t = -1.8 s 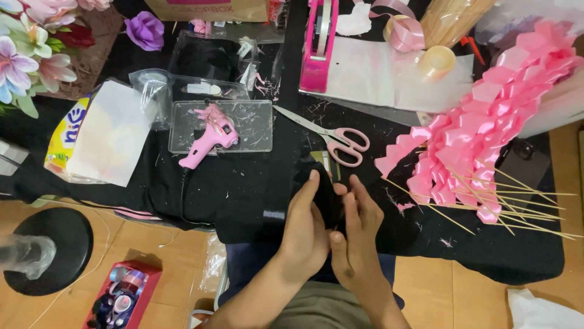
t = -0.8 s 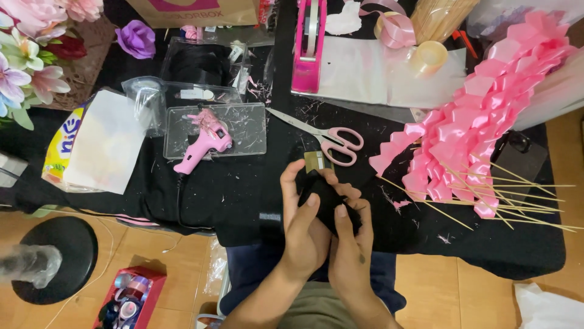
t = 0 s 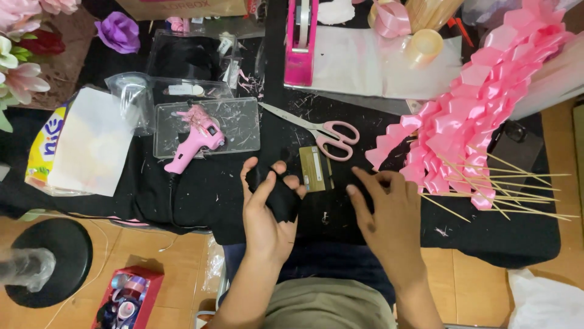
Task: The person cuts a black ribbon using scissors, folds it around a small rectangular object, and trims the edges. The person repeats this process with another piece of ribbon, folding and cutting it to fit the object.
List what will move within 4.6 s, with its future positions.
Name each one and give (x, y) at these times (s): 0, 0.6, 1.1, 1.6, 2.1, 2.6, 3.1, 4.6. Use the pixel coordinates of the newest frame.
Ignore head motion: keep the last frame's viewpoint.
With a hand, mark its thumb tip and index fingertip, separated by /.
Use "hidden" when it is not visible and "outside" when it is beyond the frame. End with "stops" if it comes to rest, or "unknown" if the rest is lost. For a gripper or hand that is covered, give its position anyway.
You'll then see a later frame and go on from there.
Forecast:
stack of black ribbon pieces: (280, 196) (307, 201) (283, 193) (286, 192) (289, 190) (315, 214) (318, 236) (310, 224)
left hand: (273, 175)/(256, 162) (305, 182)/(300, 173) (280, 176)/(277, 157) (283, 180)/(275, 156) (277, 171)/(283, 155) (305, 184)/(318, 164) (298, 177)/(331, 180) (299, 172)/(329, 178)
right hand: (352, 191)/(356, 169) (328, 202)/(325, 180) (349, 182)/(348, 167) (345, 182)/(343, 184) (294, 227)/(296, 207) (334, 186)/(333, 169) (323, 226)/(310, 206) (310, 207)/(302, 190)

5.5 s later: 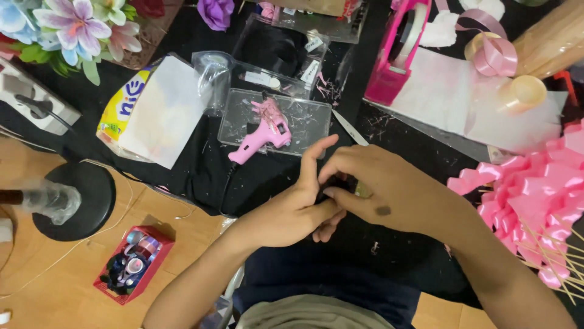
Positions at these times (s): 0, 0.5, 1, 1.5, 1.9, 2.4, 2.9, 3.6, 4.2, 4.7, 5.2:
stack of black ribbon pieces: (327, 190) (287, 45) (271, 45) (273, 66) stops
long black ribbon strip: (351, 105) (351, 105) (351, 105) (351, 105) (351, 105) (345, 233) (339, 236) (339, 224) (341, 207) (343, 218) (346, 225)
gold plastic card: (365, 191) (365, 191) (365, 191) (365, 191) (365, 191) (365, 191) (359, 200) (363, 273) (341, 297) (350, 286) (352, 290)
pink-handled scissors: (354, 133) (354, 133) (354, 133) (354, 133) (383, 213) (432, 281) outside stops
left hand: (335, 203)/(334, 139) (270, 51)/(269, 50) (251, 48)/(256, 28) (308, 164)/(276, 167) (316, 275)/(291, 283) outside (326, 328)/(328, 317) (336, 328)/(348, 311) outside/(348, 289) outside outside
right hand: (331, 194)/(326, 191) (300, 50)/(306, 51) (284, 67)/(288, 62) (351, 165)/(347, 158) (386, 226)/(389, 186) (391, 240)/(427, 220) (375, 238)/(370, 224) (379, 297)/(370, 286) (365, 305)/(366, 287) (382, 292)/(379, 283) (365, 301)/(371, 300)

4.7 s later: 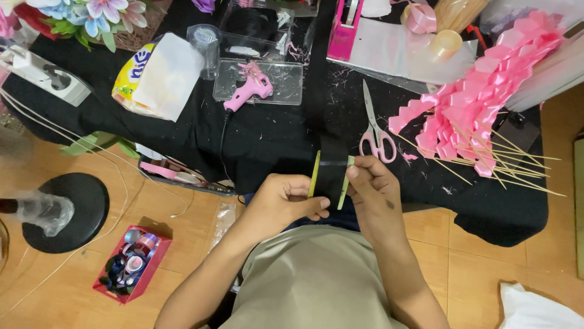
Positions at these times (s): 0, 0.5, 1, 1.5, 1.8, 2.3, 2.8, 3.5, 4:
gold plastic card: (330, 180) (332, 181) (332, 188) (308, 160) (308, 152) (310, 163) (319, 180) (306, 161) (309, 155)
left hand: (328, 205)/(333, 196) (327, 205)/(329, 200) (318, 208)/(322, 202) (302, 172)/(302, 169) (304, 170)/(295, 164) (295, 166)/(301, 165) (299, 170)/(310, 163) (292, 167)/(303, 164) (293, 160)/(287, 132)
right hand: (352, 170)/(351, 166) (340, 174)/(344, 175) (332, 161)/(346, 121) (309, 184)/(311, 168) (316, 173)/(313, 173) (307, 176)/(304, 182) (319, 209)/(317, 175) (311, 188)/(310, 185) (319, 178)/(320, 181)

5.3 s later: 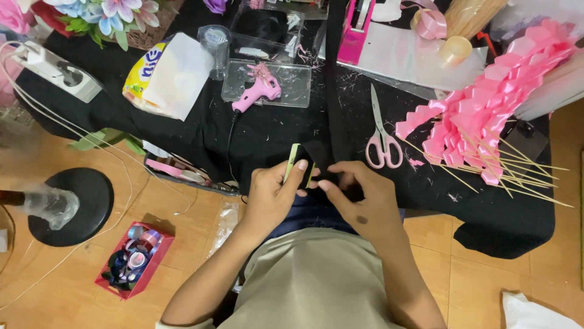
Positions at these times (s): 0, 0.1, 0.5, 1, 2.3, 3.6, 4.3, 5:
long black ribbon strip: (336, 105) (330, 104) (327, 95) (325, 96) (327, 103) (328, 102) (329, 104) (329, 109)
gold plastic card: (300, 167) (301, 162) (301, 157) (306, 162) (341, 175) (346, 159) (334, 158) (333, 167)
left hand: (311, 157)/(309, 190) (304, 162)/(301, 192) (295, 162)/(311, 169) (294, 164)/(302, 146) (321, 179)/(334, 156) (330, 165)/(342, 150) (315, 164)/(320, 160) (325, 181)/(323, 172)
right hand: (324, 184)/(332, 171) (310, 199)/(316, 173) (301, 184)/(305, 173) (313, 176)/(315, 174) (345, 199)/(354, 142) (348, 176)/(360, 159) (344, 176)/(347, 165) (344, 175)/(344, 169)

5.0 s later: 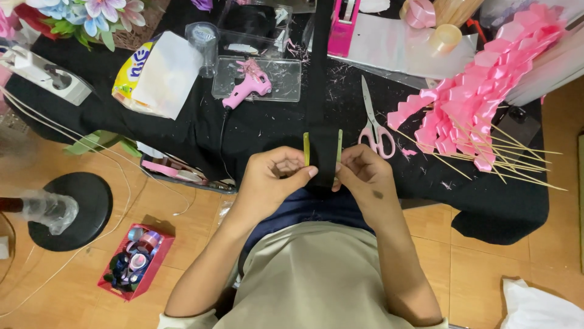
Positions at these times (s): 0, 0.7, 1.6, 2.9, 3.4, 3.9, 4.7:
long black ribbon strip: (316, 101) (315, 102) (316, 91) (311, 89) (308, 94) (309, 91) (314, 88)
gold plastic card: (323, 159) (325, 159) (345, 139) (321, 156) (333, 147) (329, 144) (321, 152)
left hand: (315, 172)/(312, 164) (314, 175)/(310, 164) (322, 166)/(315, 139) (323, 178)/(327, 165) (323, 169)/(326, 162) (317, 170)/(323, 159) (323, 183)/(310, 120)
right hand: (334, 167)/(334, 161) (335, 170)/(336, 164) (350, 153)/(347, 149) (338, 157)/(340, 153) (343, 153)/(350, 150) (348, 165)/(355, 140) (336, 159)/(341, 132)

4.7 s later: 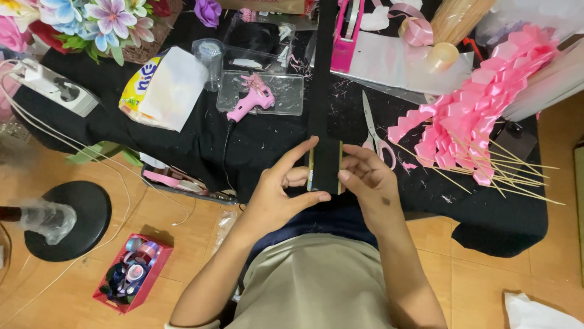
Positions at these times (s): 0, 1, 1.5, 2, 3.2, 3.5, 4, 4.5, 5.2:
gold plastic card: (326, 166) (339, 171) (328, 173) (340, 163) (319, 171) (327, 158) (321, 166) (320, 175) (325, 170)
left hand: (329, 198)/(316, 136) (325, 189)/(336, 165) (334, 209)/(335, 186) (328, 190)/(328, 171) (321, 192)/(306, 132) (314, 185)/(309, 136) (320, 189)/(302, 129) (320, 188)/(309, 140) (312, 181)/(305, 142)
right hand: (341, 174)/(346, 147) (350, 169)/(358, 169) (347, 168)/(343, 173) (350, 172)/(358, 165) (335, 170)/(334, 169) (337, 173)/(341, 163) (344, 166)/(348, 157) (337, 171)/(337, 172) (338, 172)/(342, 172)

